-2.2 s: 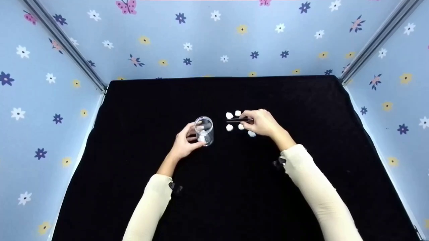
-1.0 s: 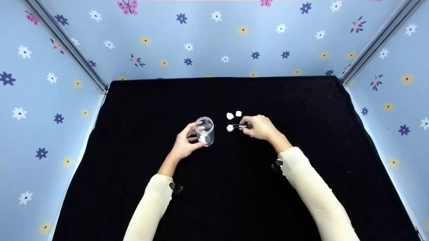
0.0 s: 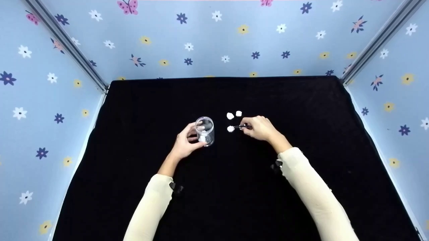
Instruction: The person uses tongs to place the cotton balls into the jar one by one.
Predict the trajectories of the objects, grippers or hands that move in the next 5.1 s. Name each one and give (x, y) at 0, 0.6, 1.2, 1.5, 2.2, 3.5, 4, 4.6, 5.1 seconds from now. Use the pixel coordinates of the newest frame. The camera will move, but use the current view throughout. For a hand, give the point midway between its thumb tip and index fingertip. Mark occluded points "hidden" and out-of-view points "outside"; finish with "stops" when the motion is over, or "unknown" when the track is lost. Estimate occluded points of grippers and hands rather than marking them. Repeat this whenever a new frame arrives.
metal tongs: (241, 127) (243, 124) (245, 119) (246, 118) (248, 114) (232, 113) (224, 116) (221, 118) (221, 119)
white cotton ball: (231, 129) (231, 126) (232, 120) (234, 118) (234, 115) (217, 115) (208, 119) (206, 121) (209, 140)
right hand: (237, 125) (238, 123) (241, 118) (242, 116) (243, 112) (227, 112) (220, 115) (217, 118) (217, 118)

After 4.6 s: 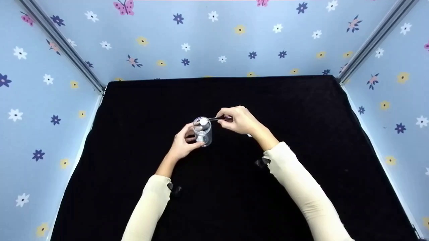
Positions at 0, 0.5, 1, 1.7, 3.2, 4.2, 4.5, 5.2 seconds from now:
metal tongs: (219, 118) (219, 119) (221, 117) (233, 110) (248, 109) (247, 113) stops
white cotton ball: (204, 121) (207, 140) stops
right hand: (214, 118) (214, 118) (216, 116) (229, 109) (243, 108) (243, 112) stops

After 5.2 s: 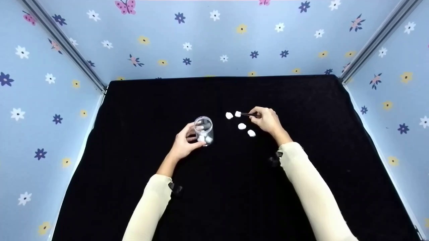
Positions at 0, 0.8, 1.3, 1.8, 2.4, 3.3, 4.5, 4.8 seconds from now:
metal tongs: (249, 114) (252, 111) (252, 108) (251, 106) (247, 106) (235, 106) (221, 114) (221, 115)
white cotton ball: (238, 114) (240, 111) (240, 107) (237, 105) (231, 105) (219, 106) (203, 116) (203, 117)
right hand: (245, 113) (249, 111) (249, 107) (248, 106) (243, 105) (232, 105) (217, 113) (217, 114)

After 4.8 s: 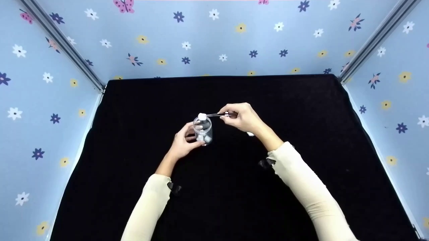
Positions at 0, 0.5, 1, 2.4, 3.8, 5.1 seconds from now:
metal tongs: (220, 114) (220, 115) (221, 114) (244, 111) (255, 120) (254, 125)
white cotton ball: (202, 116) (200, 131) stops
right hand: (216, 113) (216, 114) (218, 113) (240, 109) (251, 119) (249, 124)

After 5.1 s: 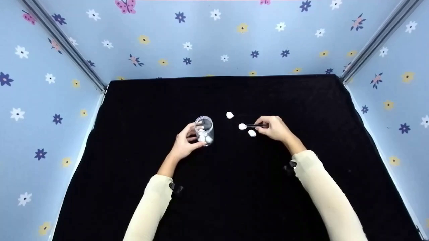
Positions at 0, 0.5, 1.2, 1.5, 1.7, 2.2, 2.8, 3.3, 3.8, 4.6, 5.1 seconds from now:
metal tongs: (255, 125) (256, 125) (257, 121) (256, 117) (256, 116) (257, 113) (256, 111) (251, 111) (247, 109) (238, 110) (230, 112)
white cotton ball: (243, 127) (242, 126) (242, 121) (242, 118) (242, 116) (242, 113) (240, 111) (236, 110) (230, 109) (221, 110) (214, 113)
right hand: (251, 125) (251, 125) (252, 120) (252, 116) (252, 115) (253, 111) (251, 110) (247, 109) (242, 108) (233, 109) (226, 111)

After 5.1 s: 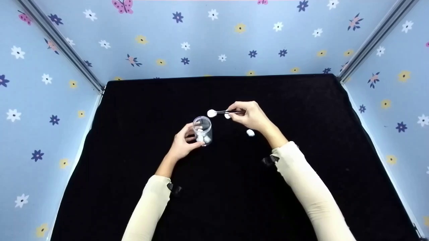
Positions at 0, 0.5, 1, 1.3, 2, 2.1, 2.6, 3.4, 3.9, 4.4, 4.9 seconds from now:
metal tongs: (229, 112) (221, 114) (219, 114) (219, 115) (219, 115) (220, 115) (229, 112) (241, 111) (238, 109) stops
white cotton ball: (212, 113) (205, 115) (201, 116) (201, 118) (205, 136) stops
right hand: (224, 111) (218, 112) (215, 113) (215, 114) (215, 114) (216, 114) (225, 111) (237, 110) (234, 108) stops

